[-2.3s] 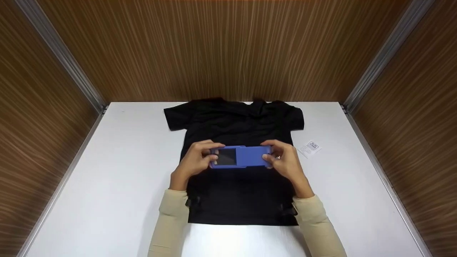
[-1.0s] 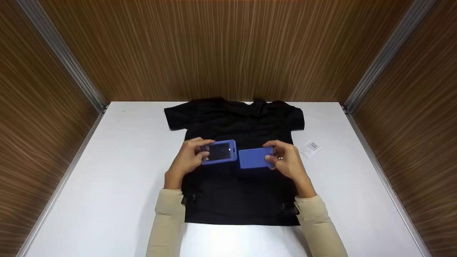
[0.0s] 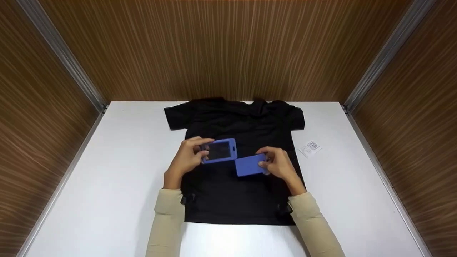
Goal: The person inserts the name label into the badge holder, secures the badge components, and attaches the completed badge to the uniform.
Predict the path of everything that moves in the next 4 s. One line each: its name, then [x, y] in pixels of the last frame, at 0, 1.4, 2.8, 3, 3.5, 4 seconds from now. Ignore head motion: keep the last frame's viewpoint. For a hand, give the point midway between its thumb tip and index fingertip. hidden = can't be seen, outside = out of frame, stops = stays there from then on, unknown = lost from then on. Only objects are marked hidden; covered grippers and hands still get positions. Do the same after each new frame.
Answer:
right hand: [262, 157] [261, 163] [264, 161] [267, 159] [271, 157] [280, 155]

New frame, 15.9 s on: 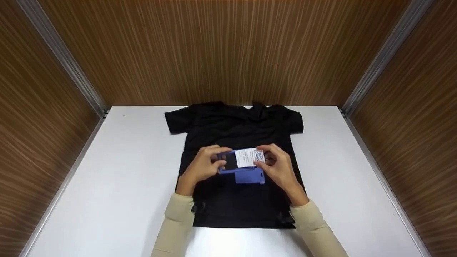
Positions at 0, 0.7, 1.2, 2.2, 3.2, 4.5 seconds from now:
white printed name label: [250, 158] [247, 160] [245, 161] [242, 164] [239, 165] [228, 159]
right hand: [259, 155] [256, 157] [254, 158] [251, 161] [250, 164] [266, 158]

